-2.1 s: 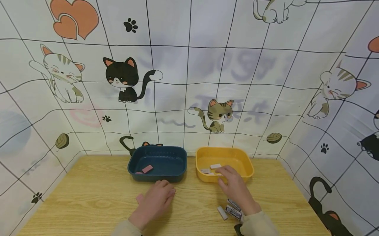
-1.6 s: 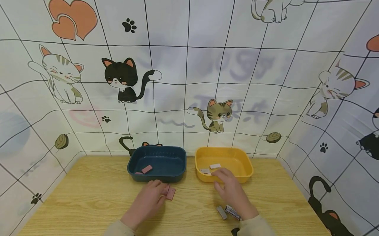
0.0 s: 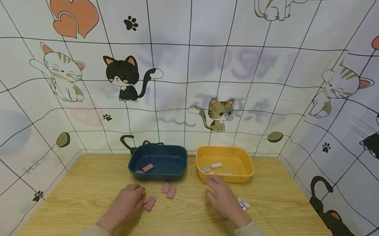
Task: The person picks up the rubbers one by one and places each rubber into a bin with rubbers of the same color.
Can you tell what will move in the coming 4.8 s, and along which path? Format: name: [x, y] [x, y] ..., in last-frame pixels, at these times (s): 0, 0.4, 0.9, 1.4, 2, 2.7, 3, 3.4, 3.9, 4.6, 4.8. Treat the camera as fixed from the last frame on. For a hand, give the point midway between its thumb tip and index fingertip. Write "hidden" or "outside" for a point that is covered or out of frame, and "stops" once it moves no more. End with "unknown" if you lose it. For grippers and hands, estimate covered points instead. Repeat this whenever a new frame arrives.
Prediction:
pink rubber: [144, 201] [144, 201] [143, 201] [142, 202] [141, 202] [147, 192] [149, 188] [153, 179] [156, 172] [158, 166] [159, 165]
left hand: [146, 197] [146, 200] [143, 203] [141, 202] [140, 201] [146, 194] [148, 190] [152, 181] [154, 174] [157, 167] [158, 166]
right hand: [206, 187] [201, 191] [199, 193] [198, 195] [195, 197] [193, 197] stops

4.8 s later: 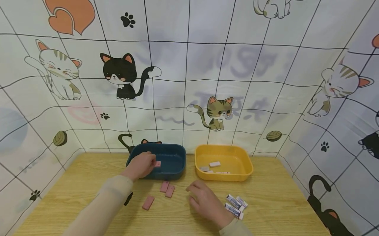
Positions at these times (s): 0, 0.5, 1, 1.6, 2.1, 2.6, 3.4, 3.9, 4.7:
left hand: [156, 165] [158, 168] [160, 169] [161, 168] [163, 169] [165, 173] [171, 180] [173, 187] [175, 191]
right hand: [190, 194] [191, 195] [190, 195] [193, 193] [198, 190] [205, 189] [218, 194] [226, 197] [235, 202]

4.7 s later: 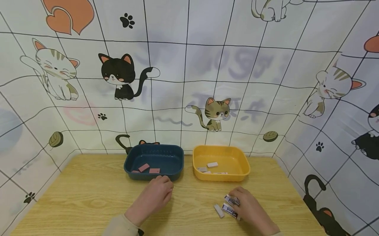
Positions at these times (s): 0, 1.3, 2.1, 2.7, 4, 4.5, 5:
white rubber with dark blue sleeve: [232, 201] [233, 200] [232, 197] [232, 193] [228, 173] [225, 169] [223, 166]
left hand: [173, 192] [172, 192] [173, 194] [179, 198] [193, 200] [198, 203] [200, 204]
right hand: [233, 202] [235, 202] [234, 200] [232, 195] [230, 174] [228, 170] [226, 169]

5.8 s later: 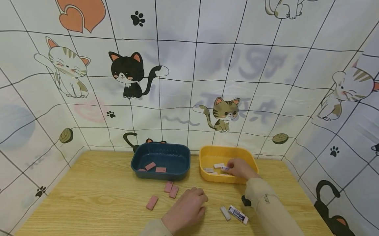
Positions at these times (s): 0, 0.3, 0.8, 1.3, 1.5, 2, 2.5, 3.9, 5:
left hand: [208, 206] [207, 205] [202, 201] [196, 197] [192, 196] [183, 192] [178, 191] [175, 191] [173, 191]
right hand: [230, 170] [231, 167] [231, 167] [229, 168] [228, 170] [225, 172] [221, 175] [213, 183] [214, 184]

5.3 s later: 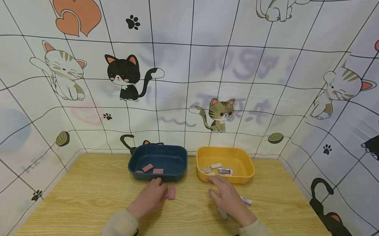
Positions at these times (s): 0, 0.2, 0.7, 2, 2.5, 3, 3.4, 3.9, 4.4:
pink rubber: hidden hidden hidden [171, 182] [173, 176] [174, 171] [175, 168] [176, 167] [174, 171]
left hand: [167, 193] [165, 196] [165, 197] [172, 184] [174, 176] [175, 171] [176, 169] [177, 168] [175, 165]
right hand: [210, 184] [209, 186] [204, 190] [199, 193] [199, 194] [198, 195] [197, 196] [196, 198] [195, 198]

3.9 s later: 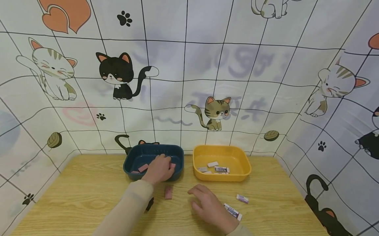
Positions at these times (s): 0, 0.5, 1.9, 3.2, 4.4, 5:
left hand: [173, 168] [171, 164] [169, 176] [178, 189] [187, 201] [191, 205]
right hand: [192, 197] [192, 198] [200, 195] [218, 191] [238, 195] [242, 199]

